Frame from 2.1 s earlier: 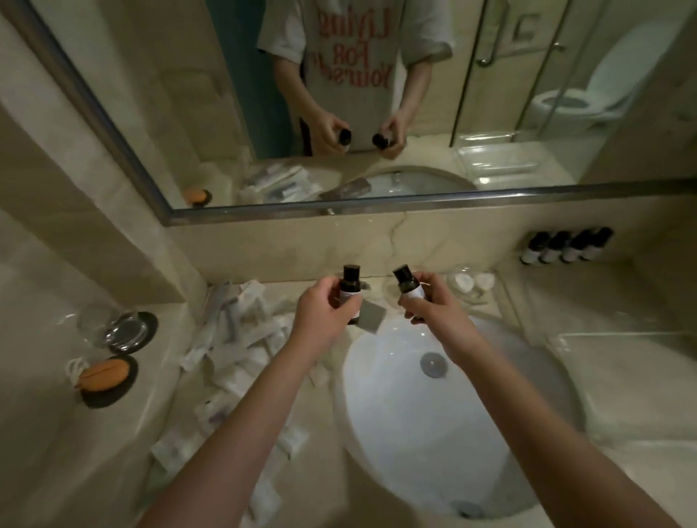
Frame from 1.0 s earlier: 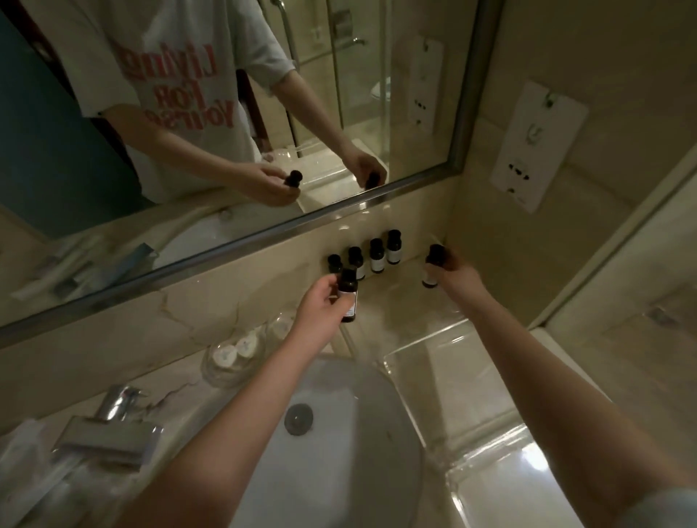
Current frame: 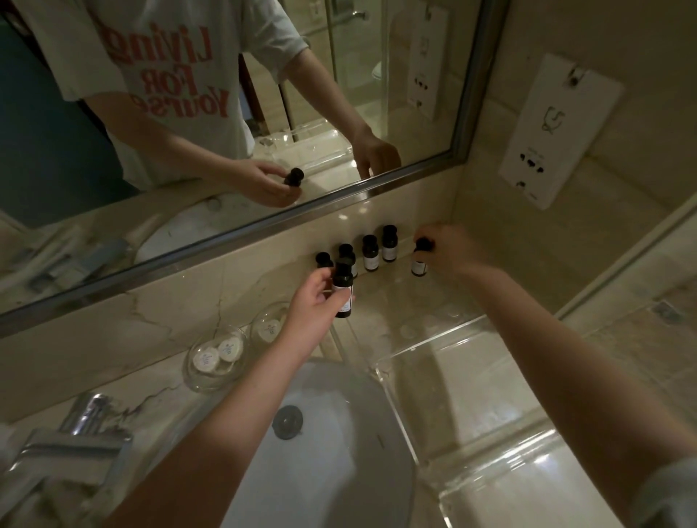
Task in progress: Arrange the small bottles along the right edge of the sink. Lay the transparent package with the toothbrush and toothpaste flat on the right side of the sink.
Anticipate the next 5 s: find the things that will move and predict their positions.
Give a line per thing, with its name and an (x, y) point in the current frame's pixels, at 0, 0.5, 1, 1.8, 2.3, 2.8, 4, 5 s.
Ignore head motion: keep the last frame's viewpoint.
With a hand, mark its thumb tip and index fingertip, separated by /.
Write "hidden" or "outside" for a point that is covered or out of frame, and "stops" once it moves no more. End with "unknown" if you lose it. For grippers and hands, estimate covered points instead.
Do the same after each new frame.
small dark bottle with white label: (421, 257) (422, 257) (419, 247) (410, 236) stops
small dark bottle with white label: (343, 288) (342, 291) (342, 292) (352, 287) (382, 287) (433, 241) (430, 229) hidden
left hand: (347, 290)/(345, 272) (346, 292)/(344, 274) (347, 291)/(346, 273) (358, 290)/(351, 275) (387, 304)/(387, 280) (357, 292)/(353, 270) (331, 278)/(326, 255) outside
right hand: (415, 253)/(418, 247) (418, 253)/(418, 246) (423, 245)/(415, 234) (398, 225)/(395, 208) (383, 260)/(385, 251) (431, 237)/(433, 228) (433, 222)/(435, 211) outside

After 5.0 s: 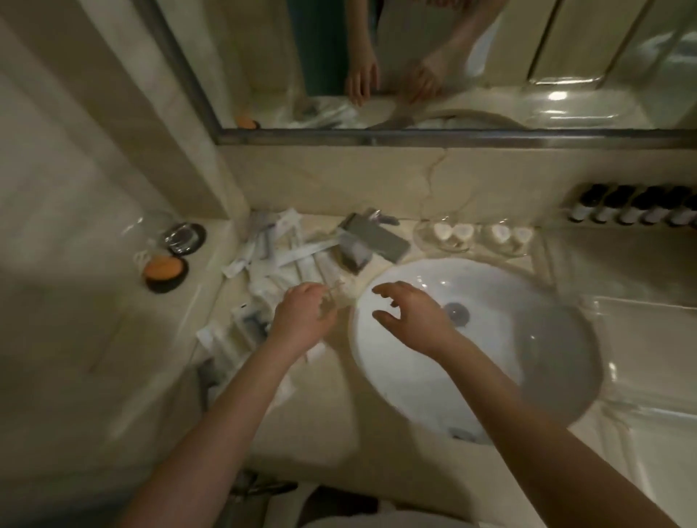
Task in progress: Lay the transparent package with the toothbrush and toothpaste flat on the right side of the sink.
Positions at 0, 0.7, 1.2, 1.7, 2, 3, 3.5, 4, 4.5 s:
translucent toiletry kit with small tube: (207, 378) (196, 383) (186, 377) (286, 326) (419, 305) (596, 264) (593, 264) (589, 266) (584, 257)
translucent toiletry kit with small tube: (251, 324) (246, 334) (246, 335) (344, 312) (489, 305) (650, 267) (633, 265) (632, 265) (638, 258)
left hand: (334, 308)/(325, 287) (220, 376)/(192, 372) (209, 370)/(197, 370) (300, 301)/(295, 310) (422, 279)/(423, 284) (590, 250)/(583, 245) (582, 257)/(576, 257) (572, 258)/(574, 257) (560, 256)/(546, 251)
right hand: (374, 310)/(373, 287) (252, 351)/(267, 327) (252, 346)/(267, 335) (340, 316)/(342, 312) (481, 306)/(478, 315) (654, 266)/(655, 272) (640, 265)/(652, 258) (640, 264)/(652, 259) (622, 272)/(633, 257)

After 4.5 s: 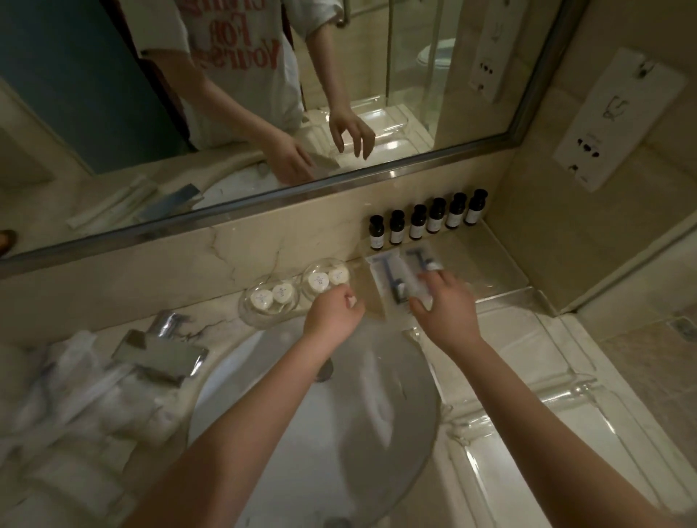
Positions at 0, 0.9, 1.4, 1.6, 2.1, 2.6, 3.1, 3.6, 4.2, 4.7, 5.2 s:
translucent toiletry kit with small tube: (40, 401) (40, 401) (33, 387) (31, 382) (63, 365) (56, 376) (223, 346) (452, 301) (484, 289) (485, 273) (468, 272)
translucent toiletry kit with small tube: (18, 387) (18, 387) (18, 385) (25, 383) (16, 366) outside (160, 347) (343, 308) (391, 287) stops
left hand: (360, 300)/(352, 295) outside outside (8, 417)/(2, 400) outside outside (147, 371)/(152, 352) (344, 317)/(349, 306) (400, 293)/(398, 286) (401, 290)/(402, 282) (401, 289)/(400, 280)
right hand: (413, 299)/(419, 279) (81, 469)/(95, 436) (37, 443)/(26, 417) (33, 383)/(47, 391) (57, 363)/(61, 339) (53, 371)/(46, 374) (234, 359)/(229, 352) (461, 312)/(469, 302) (486, 313)/(507, 290) (518, 295)/(512, 296) (493, 268)/(499, 258)

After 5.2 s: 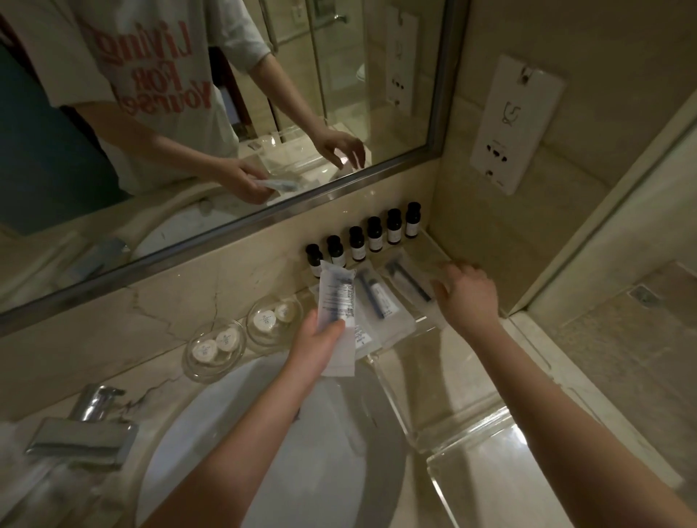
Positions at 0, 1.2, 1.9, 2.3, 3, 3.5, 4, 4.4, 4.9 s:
translucent toiletry kit with small tube: (414, 286) (419, 284) (407, 279) hidden hidden (401, 267) stops
translucent toiletry kit with small tube: (338, 315) (326, 316) (324, 312) (339, 303) (361, 318) (406, 309) (441, 270) (433, 257) (431, 258)
left hand: (342, 319)/(341, 310) (330, 320)/(330, 309) (326, 316)/(327, 309) (340, 308)/(342, 301) (363, 314)/(370, 317) (394, 318)/(393, 320) (367, 313)/(361, 288) (409, 311)/(407, 275) (423, 317)/(426, 290)
right hand: (435, 280)/(441, 268) (418, 275)/(424, 269) (410, 274)/(415, 262) (374, 259)/(384, 238) (383, 291)/(369, 255) (412, 280)/(417, 263) (426, 248)/(421, 230) (438, 270)/(435, 247) (444, 282)/(437, 260)

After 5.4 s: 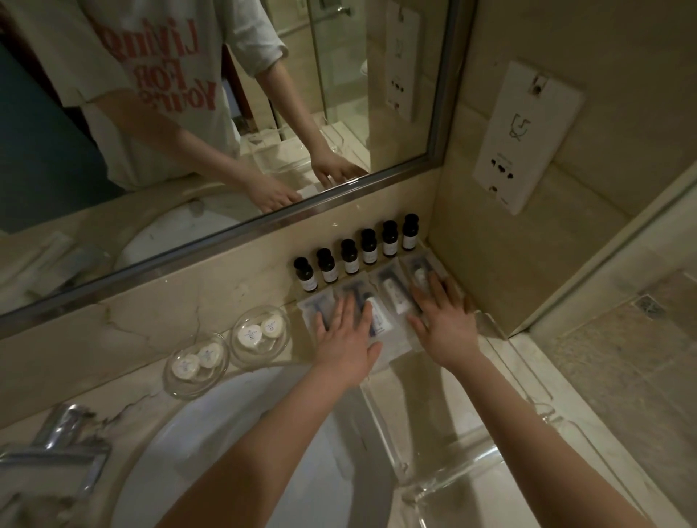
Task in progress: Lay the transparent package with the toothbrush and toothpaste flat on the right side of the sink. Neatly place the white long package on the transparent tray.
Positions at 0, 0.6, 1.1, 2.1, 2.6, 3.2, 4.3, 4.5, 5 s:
long white package: hidden hidden hidden outside outside outside (450, 462) (474, 414) (430, 362)
long white package: hidden hidden hidden outside outside outside (318, 427) (347, 402) (341, 386)
left hand: (379, 336)/(367, 296) (359, 345)/(329, 307) (333, 352)/(310, 310) outside outside outside (319, 458)/(305, 458) (355, 434)/(343, 429) (354, 404)/(340, 403)
right hand: (406, 311)/(412, 283) (392, 321)/(395, 286) (369, 343)/(371, 307) outside outside outside (488, 491)/(502, 494) (518, 421)/(533, 426) (465, 350)/(492, 328)

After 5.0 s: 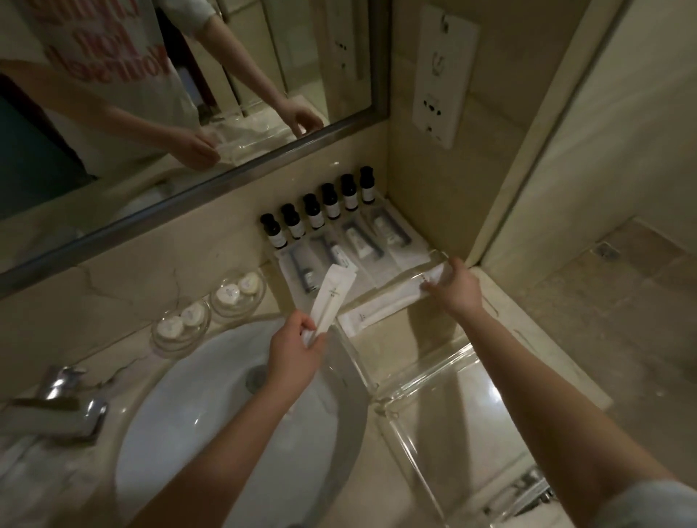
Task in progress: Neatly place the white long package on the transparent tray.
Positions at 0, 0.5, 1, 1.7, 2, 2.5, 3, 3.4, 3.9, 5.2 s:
long white package: (316, 327) (322, 328) (364, 308) (379, 330) (404, 314) (404, 311) (403, 313) (412, 303) (412, 303) hidden
long white package: (47, 475) (47, 475) (47, 475) (47, 475) (47, 475) (47, 475) (47, 475) (47, 475) (47, 475) (14, 501)
left hand: (324, 332)/(311, 331) (330, 330)/(320, 326) (341, 327)/(316, 299) (383, 326)/(380, 335) (401, 318)/(400, 308) (382, 351)/(388, 320) (378, 354)/(383, 328) (313, 364)/(313, 343) outside outside
right hand: (423, 283)/(446, 263) (429, 288)/(435, 275) (394, 290)/(405, 295) (417, 304)/(417, 287) (447, 274)/(452, 273) (456, 303)/(458, 295) (425, 314)/(427, 289) (370, 354)/(365, 323) (125, 521)/(124, 495) (37, 516)/(43, 527)

